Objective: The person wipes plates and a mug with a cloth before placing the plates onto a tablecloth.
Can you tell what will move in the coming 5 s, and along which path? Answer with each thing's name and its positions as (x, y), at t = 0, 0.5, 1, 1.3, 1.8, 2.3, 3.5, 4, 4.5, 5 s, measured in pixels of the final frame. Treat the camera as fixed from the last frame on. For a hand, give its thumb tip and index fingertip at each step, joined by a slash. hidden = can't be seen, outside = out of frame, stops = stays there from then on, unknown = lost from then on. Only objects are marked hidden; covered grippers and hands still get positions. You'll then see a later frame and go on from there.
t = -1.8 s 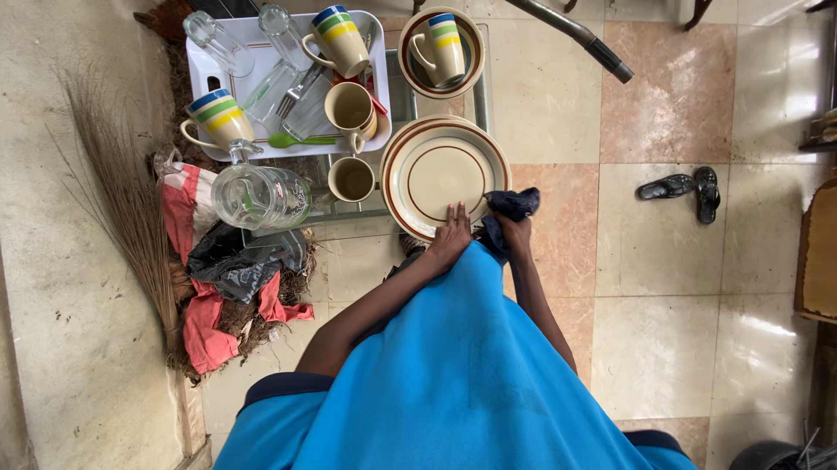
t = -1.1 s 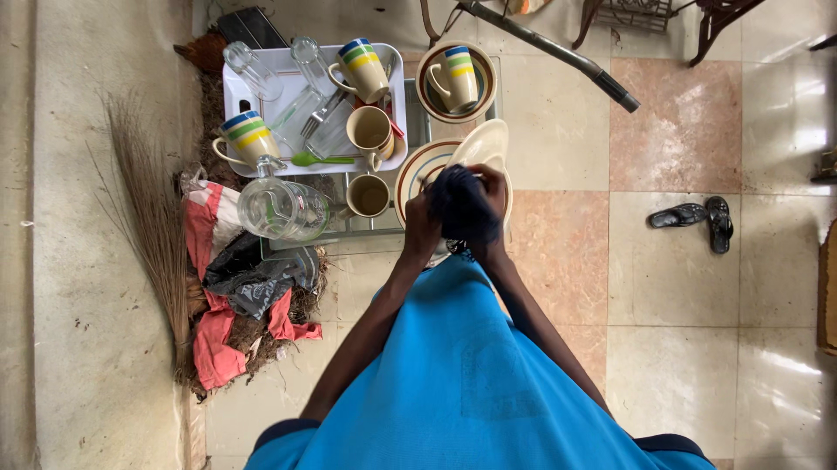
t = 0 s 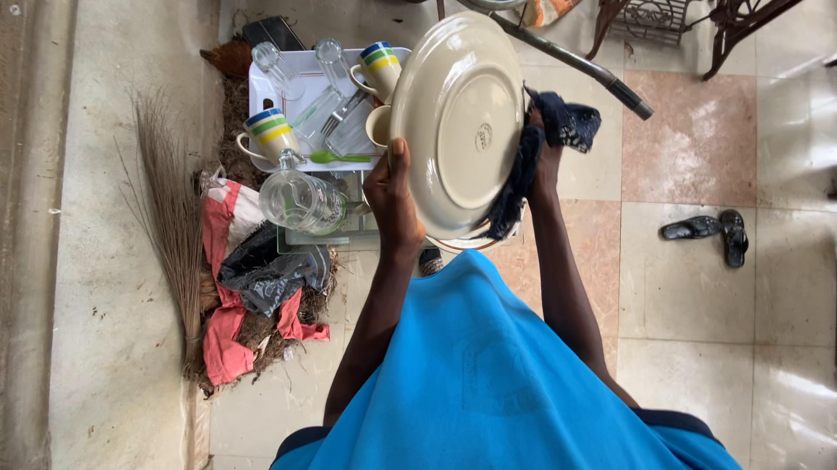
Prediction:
cream plate with brown and blue rings: (458, 127) (456, 144) (459, 130) (465, 142) (465, 151) (456, 151) (563, 213) (675, 320) (677, 449) outside
dark navy cloth: (543, 144) (516, 187) (466, 191) (484, 201) (515, 142) (510, 147) (465, 182) stops
left hand: (398, 145)/(415, 159) (401, 149)/(415, 136) (403, 153)/(422, 142) (398, 154)/(414, 144) (408, 157)/(421, 145) (410, 156)/(425, 186) (515, 204)/(501, 160) (634, 250)/(664, 203) (658, 368)/(719, 338) outside
right hand: (538, 118)/(526, 120) (498, 179)/(506, 162) (439, 181)/(449, 139) (462, 205)/(450, 178) (495, 127)/(496, 95) (501, 137)/(503, 106) (627, 251)/(619, 239) (715, 398)/(759, 401) outside outside

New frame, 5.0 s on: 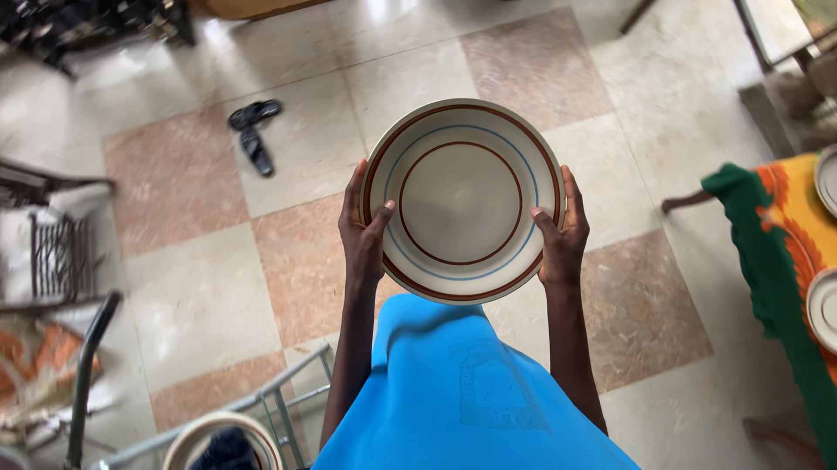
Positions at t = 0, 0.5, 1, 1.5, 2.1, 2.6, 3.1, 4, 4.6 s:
cream plate with brown and blue rings: (462, 201) (589, 231) (702, 292) outside outside outside outside outside outside
left hand: (391, 207)/(363, 163) (531, 204)/(518, 152) (661, 238)/(659, 203) (821, 221)/(817, 202) outside outside outside outside outside
right hand: (534, 212)/(566, 168) (651, 270)/(696, 244) (747, 355)/(798, 352) outside outside outside outside outside outside

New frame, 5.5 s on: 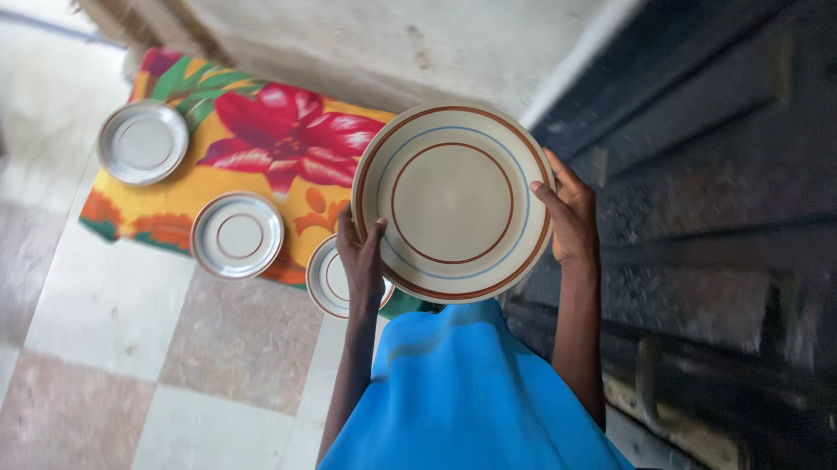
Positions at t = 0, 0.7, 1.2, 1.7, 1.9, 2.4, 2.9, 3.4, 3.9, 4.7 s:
cream plate with brown and blue rings: (452, 205) (546, 64) (522, 13) (477, 27) (455, 49) (404, 99) (372, 116) (364, 111) (362, 112) (366, 87)
left hand: (382, 222)/(366, 200) (513, 95)/(488, 101) (505, 65)/(480, 75) (460, 75)/(440, 82) (435, 89)/(420, 95) (395, 139)/(387, 143) (363, 152)/(360, 156) (355, 144)/(356, 147) (358, 145)/(350, 152) (426, 30)/(408, 34)
right hand: (533, 185)/(545, 150) (586, 24)/(576, 9) outside outside (475, 16)/(464, 0) (412, 68)/(404, 62) (380, 88)/(369, 80) (373, 85)/(359, 77) (383, 80)/(369, 70) (423, 18)/(405, 24)

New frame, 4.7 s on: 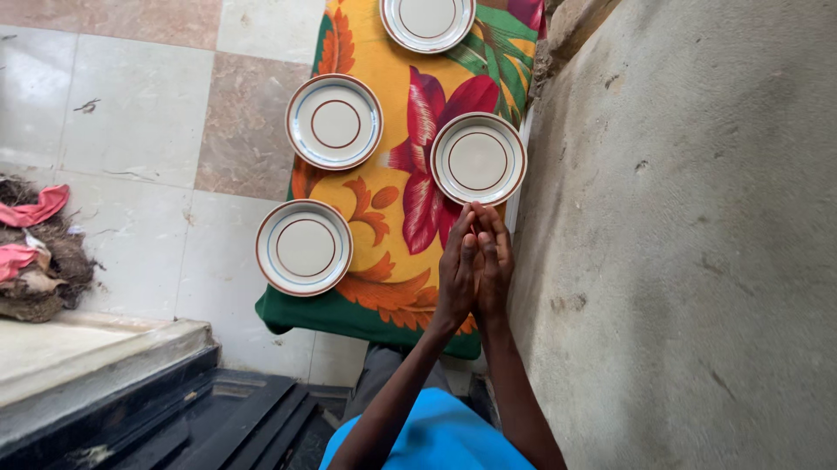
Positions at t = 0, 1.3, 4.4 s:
left hand: (470, 240)/(471, 212) (33, 267)/(67, 218) unknown
right hand: (486, 234)/(488, 206) (79, 262)/(99, 208) outside

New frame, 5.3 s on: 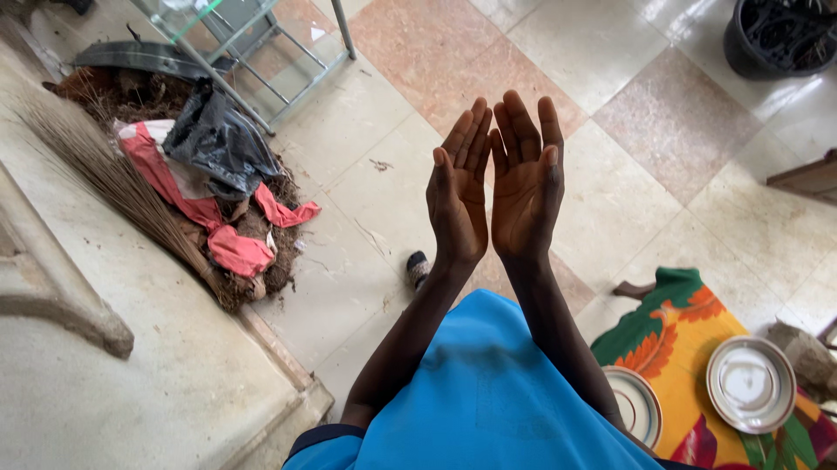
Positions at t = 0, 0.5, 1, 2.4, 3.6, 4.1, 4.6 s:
left hand: (434, 156)/(465, 107) (387, 70)/(423, 32) (351, 4)/outside outside outside outside outside
right hand: (551, 154)/(546, 98) (482, 59)/(481, 17) outside outside outside outside outside

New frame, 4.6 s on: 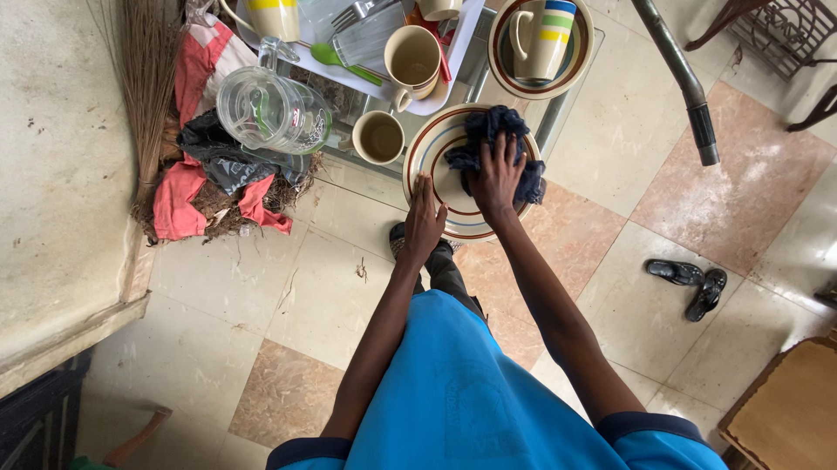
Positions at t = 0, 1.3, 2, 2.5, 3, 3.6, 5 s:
dark navy cloth: (497, 153) (465, 204) (524, 159) (496, 218) (484, 246) (496, 130) (534, 260)
left hand: (446, 203)/(427, 174) (428, 181)/(409, 171) (437, 214)/(404, 172) (439, 212)/(400, 173) (438, 210)/(401, 172) (441, 207)/(403, 168) (481, 245)/(487, 219)
right hand: (466, 170)/(483, 139) (434, 226)/(424, 192) (503, 171)/(498, 131) (480, 218)/(487, 190) (473, 248)/(464, 230) (479, 137)/(464, 100) (523, 237)/(538, 236)

